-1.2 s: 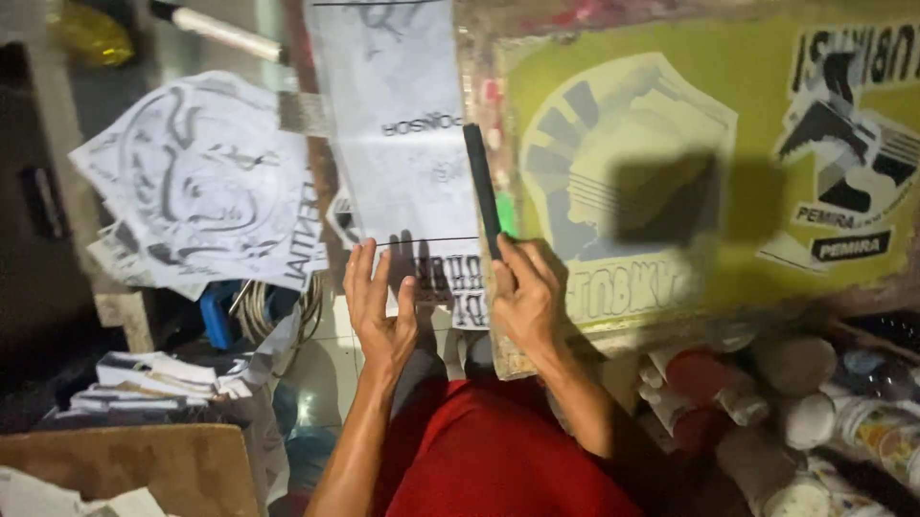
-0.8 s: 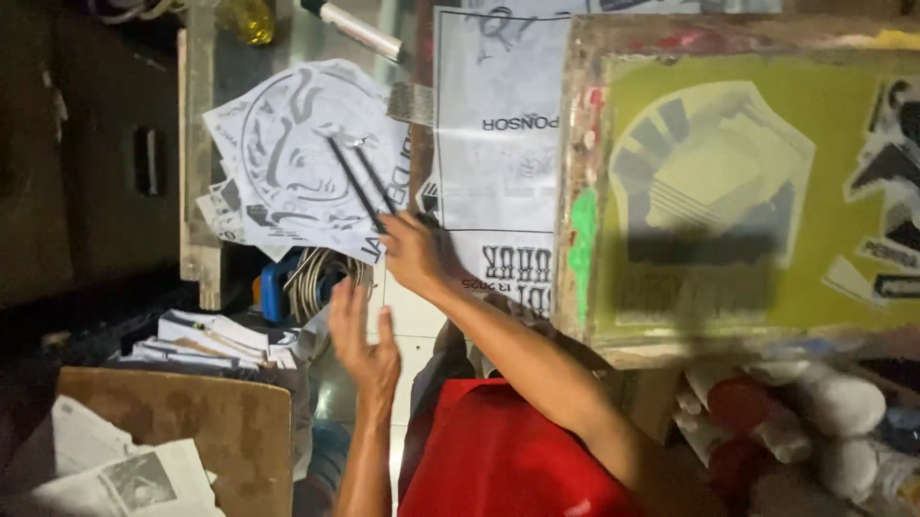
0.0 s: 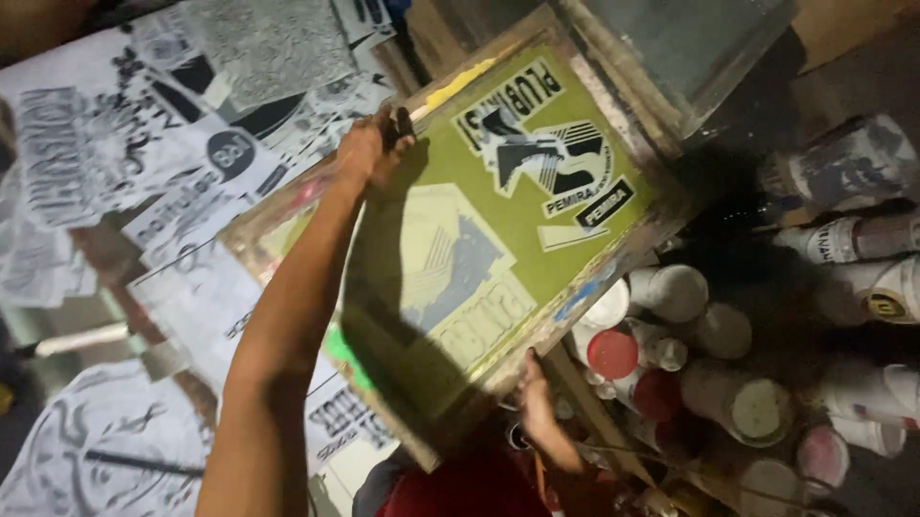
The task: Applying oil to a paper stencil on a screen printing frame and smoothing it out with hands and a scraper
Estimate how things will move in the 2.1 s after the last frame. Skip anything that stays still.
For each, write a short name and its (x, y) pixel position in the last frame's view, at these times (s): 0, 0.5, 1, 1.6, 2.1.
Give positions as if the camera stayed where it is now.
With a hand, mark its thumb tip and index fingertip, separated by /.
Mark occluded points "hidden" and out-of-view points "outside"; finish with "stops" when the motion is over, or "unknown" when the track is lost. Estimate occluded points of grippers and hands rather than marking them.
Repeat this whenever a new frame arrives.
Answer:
wooden screen printing frame with yellow-green mesh: (467, 237) (461, 232) (383, 239) (104, 269) (321, 184)
left hand: (410, 140)/(391, 103) (427, 84)/(400, 123) (168, 89)/(180, 133) unknown
right hand: (532, 360)/(519, 352) (529, 360)/(518, 352) (513, 329)/(504, 339) outside unknown

